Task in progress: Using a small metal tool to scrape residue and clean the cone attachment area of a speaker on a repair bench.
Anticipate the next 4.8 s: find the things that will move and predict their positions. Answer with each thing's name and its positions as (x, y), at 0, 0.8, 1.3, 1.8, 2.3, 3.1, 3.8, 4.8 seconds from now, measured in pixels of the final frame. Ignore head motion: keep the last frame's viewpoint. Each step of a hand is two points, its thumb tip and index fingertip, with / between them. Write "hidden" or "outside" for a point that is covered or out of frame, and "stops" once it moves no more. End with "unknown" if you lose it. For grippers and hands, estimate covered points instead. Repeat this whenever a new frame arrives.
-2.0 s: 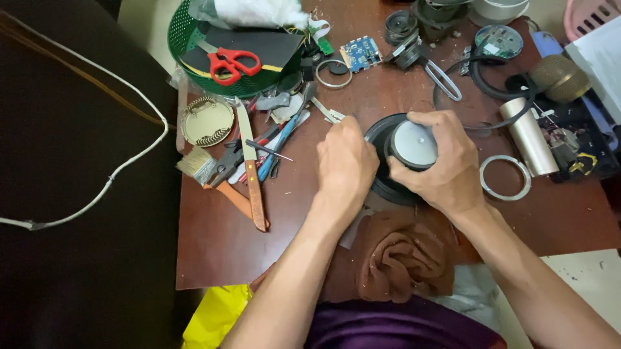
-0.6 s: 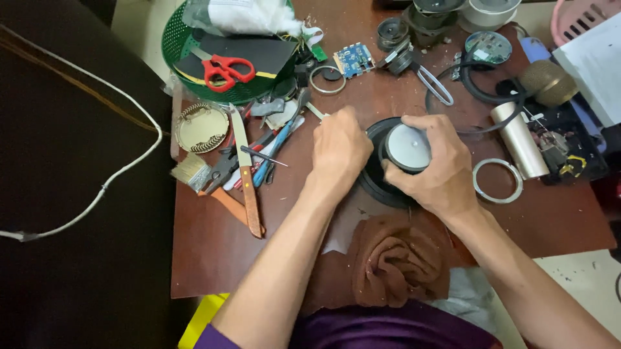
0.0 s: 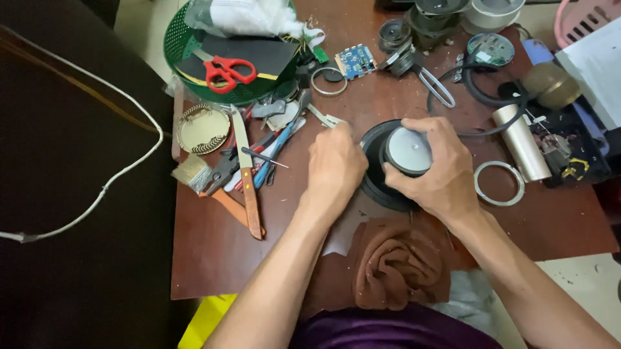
small yellow sandpaper piece: (362, 144) hidden hidden (337, 176) hidden hidden hidden hidden
left hand: (351, 149)/(348, 148) (351, 154)/(347, 154) (329, 190)/(325, 188) (338, 177)/(336, 176) (360, 151)/(355, 144) (328, 168)/(324, 170) (314, 168)/(319, 160) (322, 165)/(325, 158)
right hand: (383, 162)/(406, 120) (382, 162)/(405, 123) (392, 154)/(416, 113) (389, 150)/(419, 112) stops

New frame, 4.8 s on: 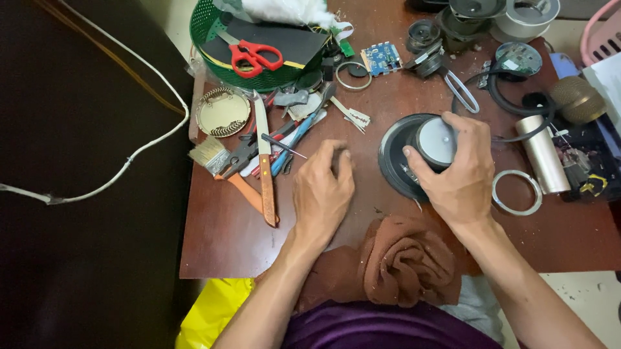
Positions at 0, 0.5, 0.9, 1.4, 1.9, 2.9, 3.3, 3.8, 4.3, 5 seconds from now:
blue toothbrush: (300, 131) (300, 131) (314, 96) (398, 122) (391, 136) (379, 179) (372, 193) (382, 209) (362, 170) (392, 136)
left hand: (345, 156)/(349, 151) (323, 141)/(316, 124) (306, 116)/(309, 99) (372, 151)/(389, 136) (369, 171)/(381, 144) (352, 208)/(356, 204) (346, 216)/(347, 219) (348, 221)/(384, 221) (337, 179)/(375, 165) (357, 172)/(388, 142)

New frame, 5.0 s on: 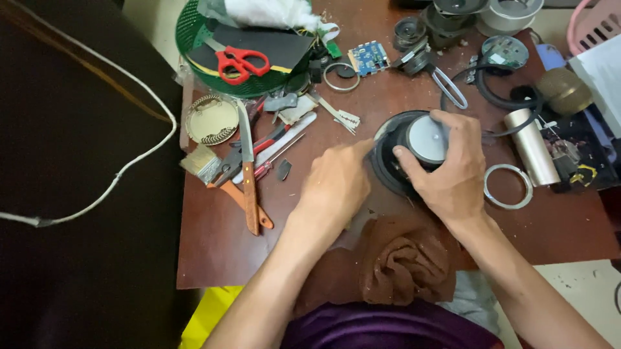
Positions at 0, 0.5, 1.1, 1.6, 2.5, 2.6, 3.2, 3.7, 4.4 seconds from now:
black speaker with silver magnet: (414, 149) (414, 150) (406, 171) (404, 174) (423, 152) (421, 152) (425, 151) stops
small black-handled screwdriver: (324, 205) (324, 205) (324, 205) (324, 205) (327, 170) (334, 169) hidden hidden hidden
blue toothbrush: (378, 139) (340, 149) (314, 138) (297, 147) stops
left hand: (346, 175)/(376, 143) (331, 162)/(336, 147) (309, 156)/(309, 142) (310, 167)/(312, 160) (321, 185)/(320, 180) (332, 177)/(328, 171) (377, 165)/(371, 168) (378, 166)/(382, 166) (375, 175)/(379, 168)
right hand: (400, 149)/(436, 114) (400, 150)/(434, 115) (413, 153)/(434, 116) (403, 163)/(427, 125) (406, 142)/(448, 115) (413, 143)/(445, 115) (419, 142)/(449, 112) stops

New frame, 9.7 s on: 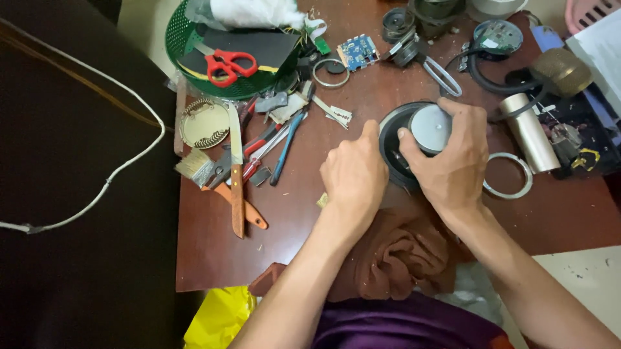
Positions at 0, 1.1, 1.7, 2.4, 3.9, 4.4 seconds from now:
black speaker with silver magnet: (420, 141) (419, 141) (418, 146) (418, 147) (401, 142) (401, 141)
left hand: (362, 160)/(369, 147) (361, 163)/(367, 150) (372, 150)/(365, 153) (369, 161)/(369, 158) (345, 110)/(341, 123) (350, 116)/(342, 133)
right hand: (405, 132)/(443, 104) (405, 133)/(443, 104) (398, 138)/(443, 105) (405, 141)/(442, 111) (389, 136)/(411, 100) (390, 136)/(412, 100)

